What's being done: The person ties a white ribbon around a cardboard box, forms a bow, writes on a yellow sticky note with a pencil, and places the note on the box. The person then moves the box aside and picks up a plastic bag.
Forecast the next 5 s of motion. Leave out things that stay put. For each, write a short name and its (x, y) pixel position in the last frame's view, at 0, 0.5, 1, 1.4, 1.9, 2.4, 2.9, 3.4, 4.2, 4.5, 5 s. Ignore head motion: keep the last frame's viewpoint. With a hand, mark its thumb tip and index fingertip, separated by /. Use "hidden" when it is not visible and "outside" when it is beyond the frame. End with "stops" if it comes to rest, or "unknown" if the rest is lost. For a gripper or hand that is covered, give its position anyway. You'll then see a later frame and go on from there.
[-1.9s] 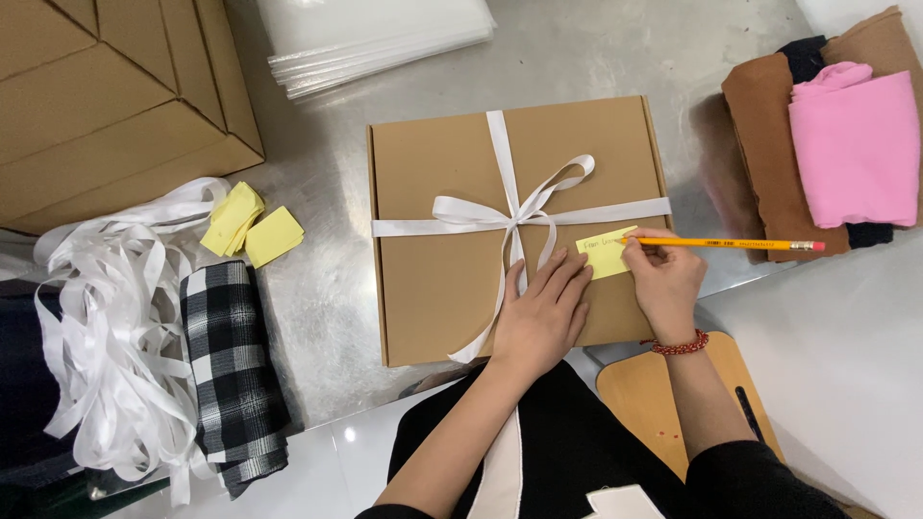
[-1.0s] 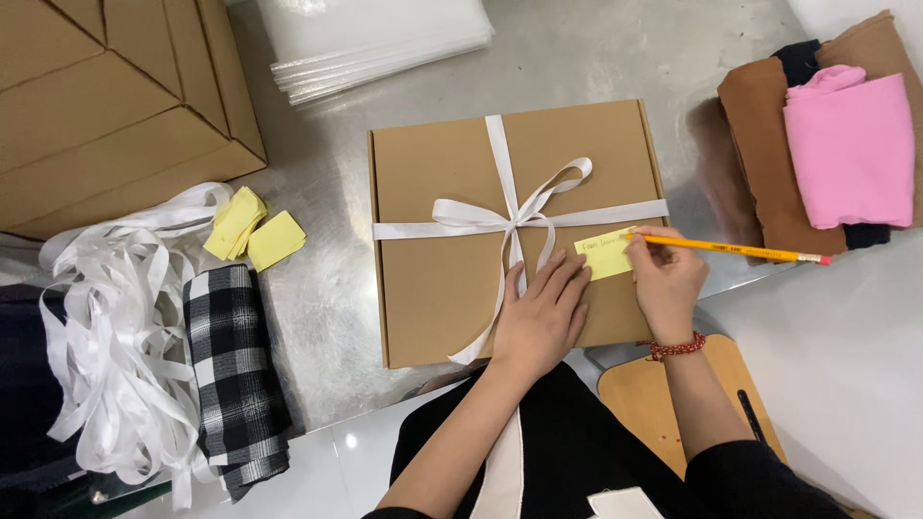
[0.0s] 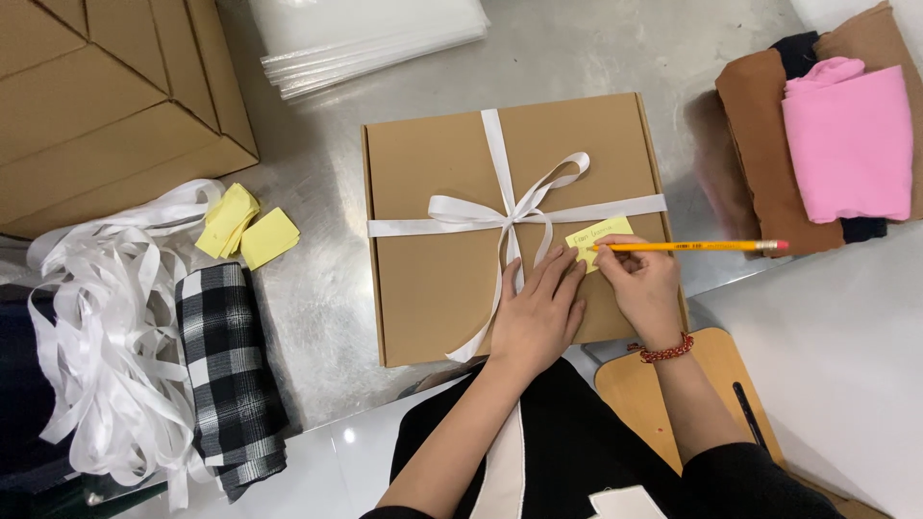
yellow pencil: (689, 247) (706, 236) (704, 243) (709, 238) (709, 242) (718, 241) (723, 240) (733, 243) (677, 266) (682, 271) (707, 254)
yellow sticky note with writing: (598, 242) (599, 243) (598, 244) (597, 244) (598, 244) (597, 246) (597, 245) (598, 245) (604, 245) (605, 247) (612, 219)
right hand: (603, 249)/(597, 244) (615, 243)/(612, 239) (613, 243)/(609, 239) (617, 245)/(613, 238) (620, 242)/(617, 236) (624, 244)/(621, 238) (626, 243)/(624, 235) (636, 241)/(633, 233) (635, 231)/(645, 223) (637, 237)/(656, 230) (645, 208)/(670, 201)

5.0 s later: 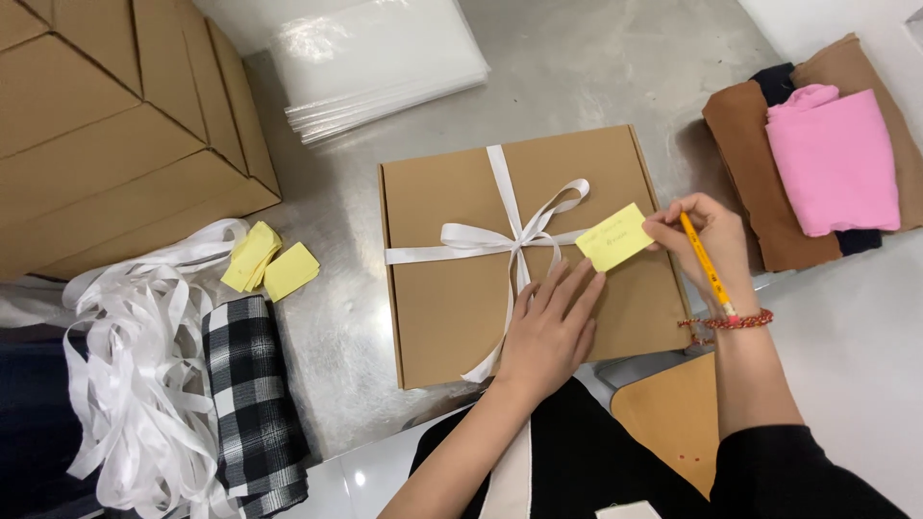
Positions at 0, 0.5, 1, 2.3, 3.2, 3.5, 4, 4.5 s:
yellow pencil: (707, 265) (570, 176) (555, 187) (565, 186) (302, 346) (180, 423) (191, 405) (183, 410)
yellow sticky note with writing: (614, 238) (539, 169) (531, 172) (536, 187) stops
left hand: (588, 319)/(601, 277) (503, 244)/(505, 226) (512, 210)/(505, 182) (501, 192)/(496, 158) (330, 380)/(327, 377) (218, 441)/(215, 444) (213, 423)/(214, 423) (207, 429)/(197, 439)
right hand: (644, 226)/(667, 218) (564, 157)/(571, 148) (555, 170)/(560, 161) (603, 164)/(595, 144) (339, 331)/(304, 284) (340, 355)/(313, 310) (343, 354)/(320, 316) (341, 356)/(321, 321)

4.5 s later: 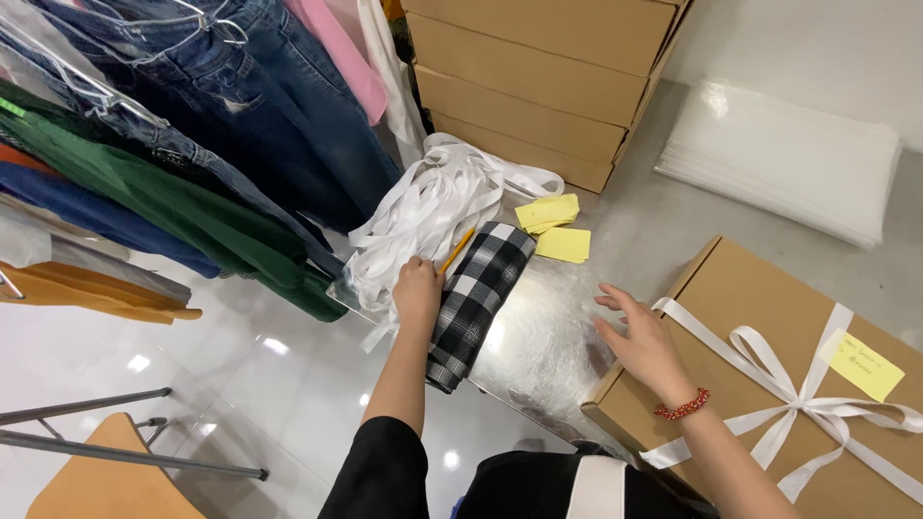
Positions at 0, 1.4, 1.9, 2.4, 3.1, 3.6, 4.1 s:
yellow sticky note with writing: (865, 366) (875, 355) outside outside outside outside outside
cardboard box tied with white ribbon: (793, 407) (801, 405) (888, 368) outside outside outside outside
left hand: (442, 278)/(432, 278) (680, 353)/(667, 351) (778, 336)/(761, 312) outside outside outside outside
right hand: (598, 324)/(601, 289) outside outside outside outside outside outside

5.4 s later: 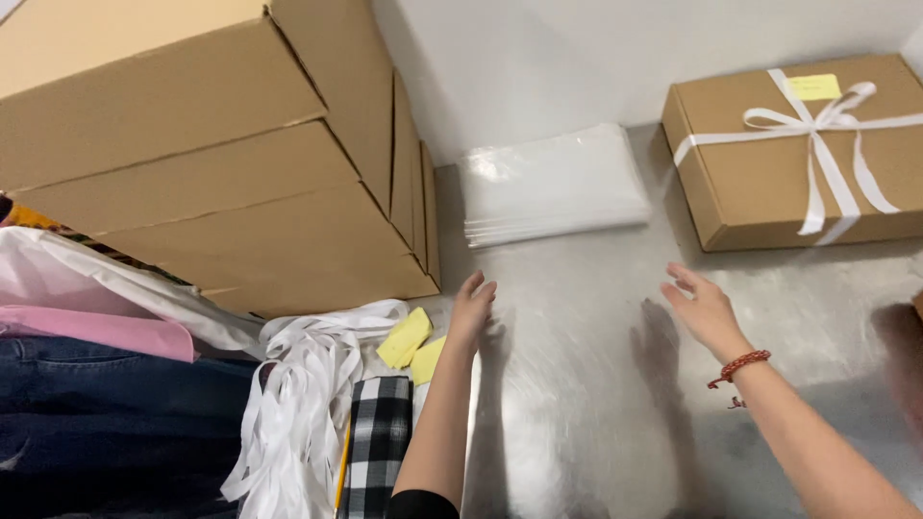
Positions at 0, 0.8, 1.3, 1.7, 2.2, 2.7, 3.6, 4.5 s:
clear plastic bag: (554, 180) (554, 180) (548, 175) (550, 157) (582, 161) (617, 328) (612, 384) (602, 378)
left hand: (494, 283)/(479, 274) (470, 208)/(470, 221) (476, 212)/(474, 216) (468, 182)/(465, 185) (488, 151)/(473, 124) (515, 312)/(478, 265) (516, 362)/(482, 321) (516, 405)/(480, 365)
right hand: (662, 284)/(669, 264) (634, 201)/(645, 196) (633, 195)/(645, 198) (648, 153)/(650, 159) (719, 124)/(717, 130) (757, 283)/(745, 256) (701, 342)/(714, 289) (740, 432)/(732, 436)

